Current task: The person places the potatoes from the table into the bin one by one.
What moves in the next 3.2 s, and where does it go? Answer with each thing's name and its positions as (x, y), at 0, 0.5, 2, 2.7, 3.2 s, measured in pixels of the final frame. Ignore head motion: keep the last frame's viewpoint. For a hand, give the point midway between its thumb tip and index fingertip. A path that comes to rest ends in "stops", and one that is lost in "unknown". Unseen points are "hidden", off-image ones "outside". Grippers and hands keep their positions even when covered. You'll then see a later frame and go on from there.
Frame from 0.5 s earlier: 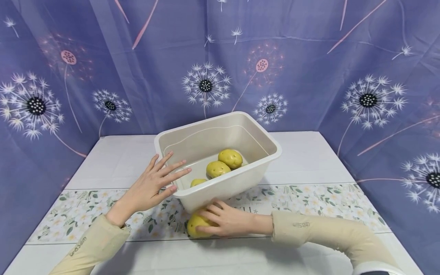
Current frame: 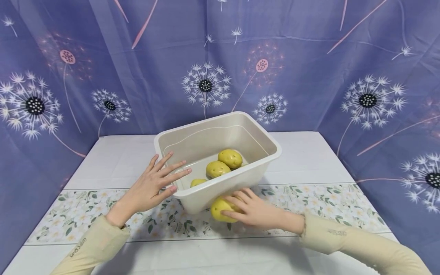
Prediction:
yellow potato: (224, 209) (255, 198) (247, 117) (237, 128) (246, 154)
right hand: (232, 217) (262, 204) (254, 124) (244, 121) (251, 124)

